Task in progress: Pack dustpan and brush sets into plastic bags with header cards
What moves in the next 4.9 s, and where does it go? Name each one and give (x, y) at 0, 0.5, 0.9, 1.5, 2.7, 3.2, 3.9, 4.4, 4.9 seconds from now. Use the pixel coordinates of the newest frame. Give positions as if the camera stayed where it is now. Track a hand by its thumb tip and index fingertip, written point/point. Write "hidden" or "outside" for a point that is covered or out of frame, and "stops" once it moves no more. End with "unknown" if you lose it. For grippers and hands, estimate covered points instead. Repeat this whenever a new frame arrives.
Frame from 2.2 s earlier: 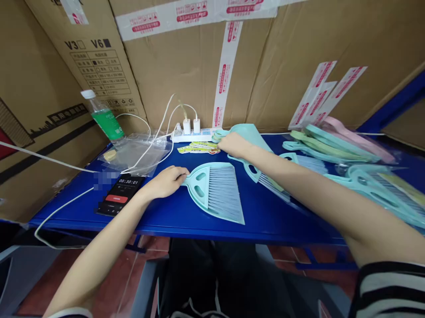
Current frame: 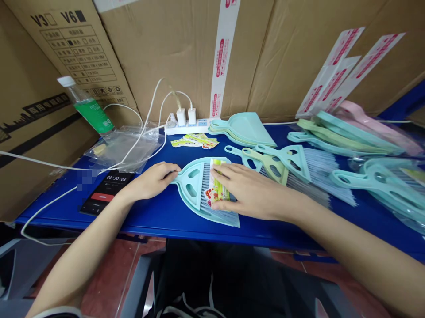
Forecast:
mint dustpan and brush set: (206, 188) (206, 188) (206, 188) (206, 188) (213, 182) (215, 182) stops
yellow printed header card: (218, 183) (217, 189) (216, 189) (214, 190) (222, 181) (225, 182) (228, 181) stops
clear plastic bag: (126, 149) (126, 149) (126, 149) (126, 149) (126, 149) (126, 149) (129, 147) (134, 150) (160, 150)
left hand: (178, 172)/(182, 178) (178, 173)/(183, 178) (179, 172)/(183, 178) (180, 173)/(181, 181) (187, 167)/(181, 178) (187, 168)/(186, 178) (146, 158)/(151, 155) (147, 155)/(151, 156) (158, 165)/(165, 169)
right hand: (207, 208)/(207, 178) (214, 200)/(206, 181) (209, 199)/(202, 166) (200, 207)/(202, 170) (214, 181)/(212, 157) (218, 172)/(215, 159) (221, 172)/(219, 155) (212, 184)/(207, 172) (230, 157)/(224, 153)

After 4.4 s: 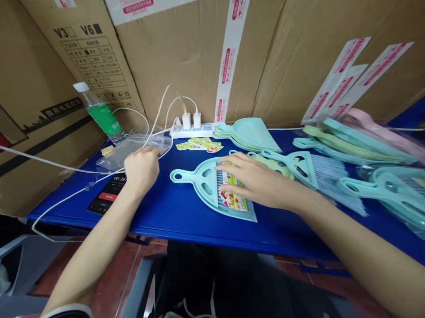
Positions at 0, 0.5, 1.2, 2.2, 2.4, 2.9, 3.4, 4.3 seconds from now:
mint dustpan and brush set: (221, 185) (221, 185) (221, 185) (226, 180) (231, 179) (234, 171) (220, 173) (216, 175)
yellow printed header card: (233, 187) (233, 185) (233, 185) (237, 181) (242, 178) (243, 171) (228, 172) (223, 174)
clear plastic bag: (140, 152) (166, 153) (159, 157) (159, 157) (160, 157) (160, 158) (162, 161) (175, 173)
left hand: (154, 157)/(157, 159) (163, 167)/(170, 172) (151, 176)/(170, 172) (188, 175)/(190, 169) (180, 168)/(183, 164) (178, 167)/(172, 177) (181, 173)/(186, 171) (188, 178)/(190, 177)
right hand: (217, 188)/(212, 175) (235, 161)/(229, 157) (234, 152)/(232, 162) (231, 163)/(228, 155) (235, 162)/(229, 153) (240, 154)/(234, 146) (231, 155)/(229, 143) (226, 158)/(227, 145)

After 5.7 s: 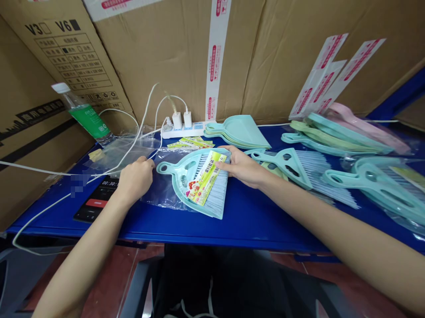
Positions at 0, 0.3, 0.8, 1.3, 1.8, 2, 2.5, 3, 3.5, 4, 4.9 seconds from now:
mint dustpan and brush set: (198, 179) (198, 180) (199, 179) (190, 179) (185, 178) (181, 178) (183, 178) (190, 179) stops
yellow printed header card: (205, 178) (205, 178) (205, 177) (199, 178) (194, 177) (190, 177) (193, 178) (200, 178) stops
clear plastic bag: (174, 180) (174, 181) (175, 181) (174, 181) (177, 179) (177, 180) (180, 181) (188, 182) (197, 182) stops
left hand: (149, 167)/(153, 171) (152, 167)/(157, 167) (154, 169)/(155, 176) (145, 167)/(149, 173) (142, 166)/(149, 167) (137, 168)/(147, 165) (142, 164)/(149, 162) (145, 165)/(156, 164) (145, 164)/(156, 164) (147, 165)/(157, 165) (149, 163)/(153, 165)
right hand: (210, 164)/(213, 150) (210, 164)/(213, 152) (211, 157)/(212, 153) (210, 162)/(211, 149) (213, 168)/(211, 149) (212, 170)/(209, 150) (210, 186)/(203, 166) (219, 198)/(215, 175) (230, 197)/(219, 173) (233, 200)/(227, 182) (222, 181)/(212, 173)

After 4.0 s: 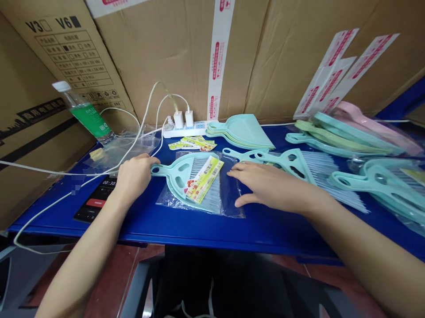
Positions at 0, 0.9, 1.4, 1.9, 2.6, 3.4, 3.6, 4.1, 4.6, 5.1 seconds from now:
yellow printed header card: (205, 179) (204, 178) (203, 178) (204, 180) (204, 179) (204, 179) (204, 179) (202, 183) (198, 191) (197, 191)
clear plastic bag: (202, 184) (201, 182) (201, 182) (201, 182) (201, 182) (202, 182) (201, 182) (198, 186) (196, 195) (199, 197)
left hand: (147, 165)/(158, 164) (150, 163)/(154, 164) (149, 163)/(154, 164) (150, 164)/(154, 165) (150, 163)/(156, 164) (163, 167)/(167, 165) (158, 169)/(168, 164) (156, 168)/(167, 166) (161, 168)/(171, 164) (167, 167)/(175, 162)
right hand: (235, 201)/(229, 183) (224, 182)/(214, 174) (221, 182)/(210, 168) (214, 191)/(208, 171) (215, 205)/(214, 169) (216, 202)/(214, 169) (219, 181)/(219, 170) (225, 163)/(212, 151) (230, 167)/(212, 163) (235, 181)/(213, 163)

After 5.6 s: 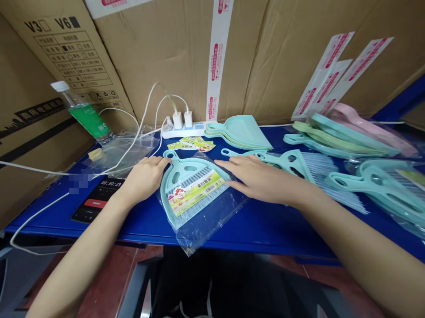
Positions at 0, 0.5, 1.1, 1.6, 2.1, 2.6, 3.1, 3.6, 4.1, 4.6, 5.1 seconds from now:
mint dustpan and brush set: (191, 185) (190, 185) (190, 185) (190, 185) (191, 185) (195, 183) (204, 172) stops
yellow printed header card: (196, 192) (196, 192) (196, 191) (196, 191) (195, 191) (198, 190) (206, 178) stops
clear plastic bag: (197, 198) (197, 198) (197, 198) (197, 198) (197, 196) (202, 194) (208, 183) stops
left hand: (165, 169)/(170, 164) (165, 170)/(170, 165) (164, 170)/(171, 165) (162, 170)/(172, 163) (162, 170)/(172, 162) (162, 169)/(174, 160) (169, 170)/(181, 167) (171, 175)/(183, 178) (184, 202)/(189, 189) (180, 196)/(190, 188) (180, 194)/(185, 192)
right hand: (226, 179)/(212, 168) (221, 180)/(211, 171) (222, 180)/(211, 170) (228, 182)/(210, 171) (220, 169)/(212, 158) (227, 172)/(212, 160) (238, 170)/(223, 158) (238, 174)/(224, 164) (234, 180)/(223, 168) (242, 191)/(219, 167) (242, 188)/(219, 166)

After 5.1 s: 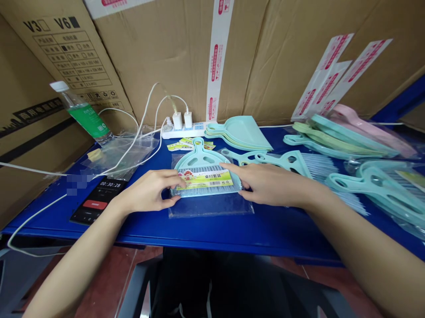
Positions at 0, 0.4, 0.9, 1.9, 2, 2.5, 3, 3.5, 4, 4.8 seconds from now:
left hand: (180, 195)/(185, 193) (180, 195)/(181, 200) (178, 195)/(178, 202) (160, 211)/(165, 219) (158, 213)/(168, 220) (175, 220)/(171, 223) (173, 218)/(166, 220) (177, 196)/(174, 199) (176, 186)/(176, 193) (172, 182)/(170, 187)
right hand: (242, 189)/(219, 167) (241, 191)/(219, 165) (238, 188)/(229, 180) (241, 189)/(237, 192) (241, 190)/(237, 192) (230, 182)/(239, 192) (231, 187)/(239, 193) (232, 190)/(238, 192) (234, 190)/(237, 193) (233, 174)/(230, 172)

